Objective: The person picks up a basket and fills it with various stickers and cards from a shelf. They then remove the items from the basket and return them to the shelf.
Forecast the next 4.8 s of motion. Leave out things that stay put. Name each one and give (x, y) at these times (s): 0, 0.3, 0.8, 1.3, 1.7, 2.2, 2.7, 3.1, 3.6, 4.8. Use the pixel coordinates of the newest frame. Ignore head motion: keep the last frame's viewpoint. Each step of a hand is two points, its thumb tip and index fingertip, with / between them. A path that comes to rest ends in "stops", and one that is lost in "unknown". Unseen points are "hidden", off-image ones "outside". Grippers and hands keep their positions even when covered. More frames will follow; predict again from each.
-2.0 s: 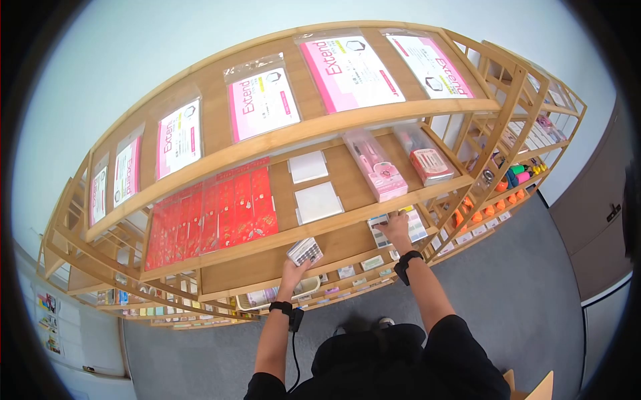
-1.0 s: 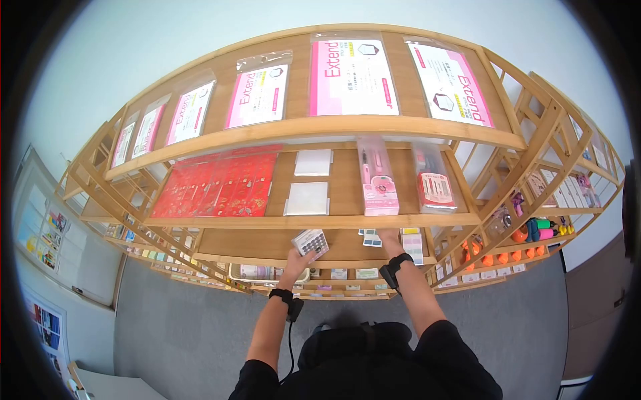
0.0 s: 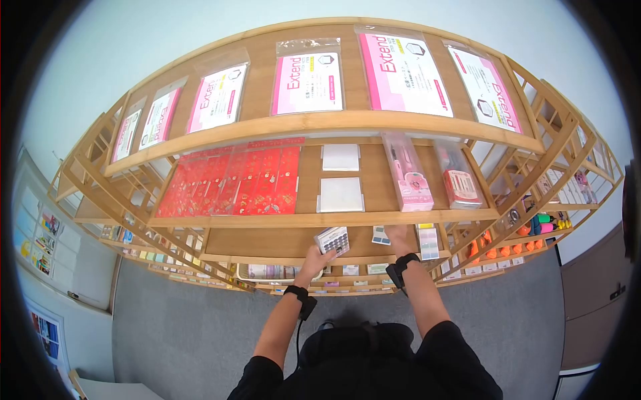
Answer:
stack of sticker packs: (333, 241) (333, 241) (329, 239) (354, 239) (360, 240) (352, 238) stops
blue index tab pack: (382, 234) (384, 234) (368, 238) hidden hidden hidden hidden hidden hidden hidden
left hand: (333, 252)/(334, 247) (334, 251)/(336, 247) (333, 246)/(332, 242) (354, 254)/(349, 241) (364, 254)/(358, 232) (357, 247)/(355, 233) (355, 246)/(352, 235) (357, 248)/(353, 236) (356, 247)/(351, 234) (349, 250)/(344, 235)
right hand: (384, 216)/(393, 210) (390, 217)/(402, 209) (369, 235)/(373, 226) (359, 247)/(364, 226) (368, 255)/(367, 228) (382, 248)/(381, 227) (424, 245)/(442, 235) (416, 229)/(435, 212) (410, 219)/(419, 201) (352, 249)/(362, 230)

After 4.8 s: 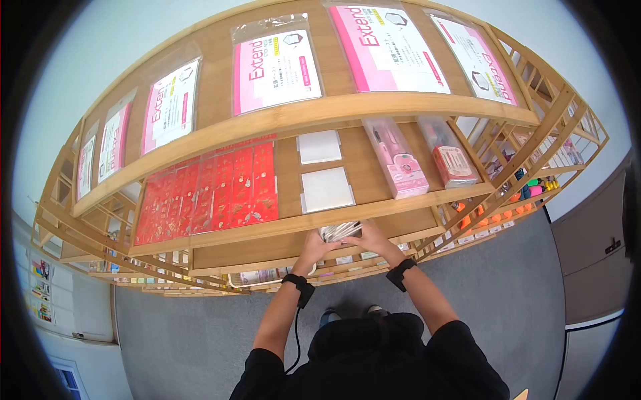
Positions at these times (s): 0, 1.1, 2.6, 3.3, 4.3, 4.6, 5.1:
stack of sticker packs: (340, 231) (337, 232) (340, 230) (327, 234) (279, 288) (286, 280) (321, 298)
white sticky note pad: (327, 189) (327, 189) (327, 189) (327, 189) (315, 179) (328, 172) (327, 323)
left hand: (341, 242)/(333, 227) (330, 246)/(327, 223) (349, 237)/(329, 218) (334, 239)/(322, 224) (281, 303)/(285, 283) (287, 295)/(291, 276) (326, 315)/(328, 290)
right hand: (344, 241)/(351, 219) (348, 239)/(351, 220) (331, 240)/(347, 213) (349, 245)/(354, 221) (328, 197)/(293, 179) (347, 206)/(331, 193) (334, 322)/(335, 312)

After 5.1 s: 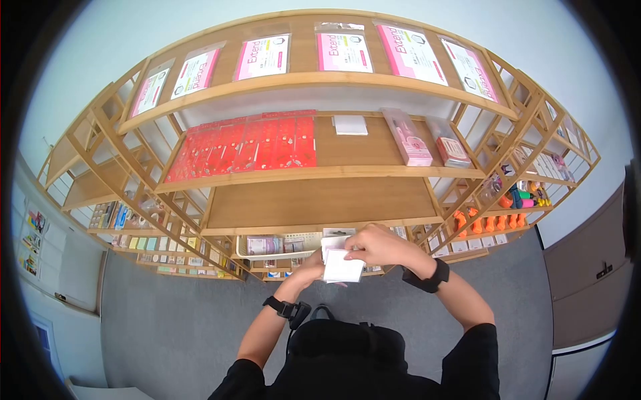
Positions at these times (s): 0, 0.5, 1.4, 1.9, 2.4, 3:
stack of sticker packs: (335, 250) (343, 282) (272, 259) (269, 248) (269, 250) (302, 268)
white sticky note pad: (343, 266) (359, 291) (282, 264) (280, 254) (280, 256) (311, 271)
white sticky note pad: (350, 125) (350, 125) (350, 125) (348, 144) (342, 140) (346, 160)
left hand: (340, 265)/(342, 246) (339, 287)/(350, 279) (272, 265)/(277, 255) (267, 251)/(276, 246) (267, 254)/(276, 249) (301, 273)/(306, 264)
right hand: (351, 260)/(352, 252) (362, 285)/(364, 276) (349, 143)/(353, 129) (349, 157)/(351, 138) (341, 151)/(349, 149) (357, 177)/(359, 169)

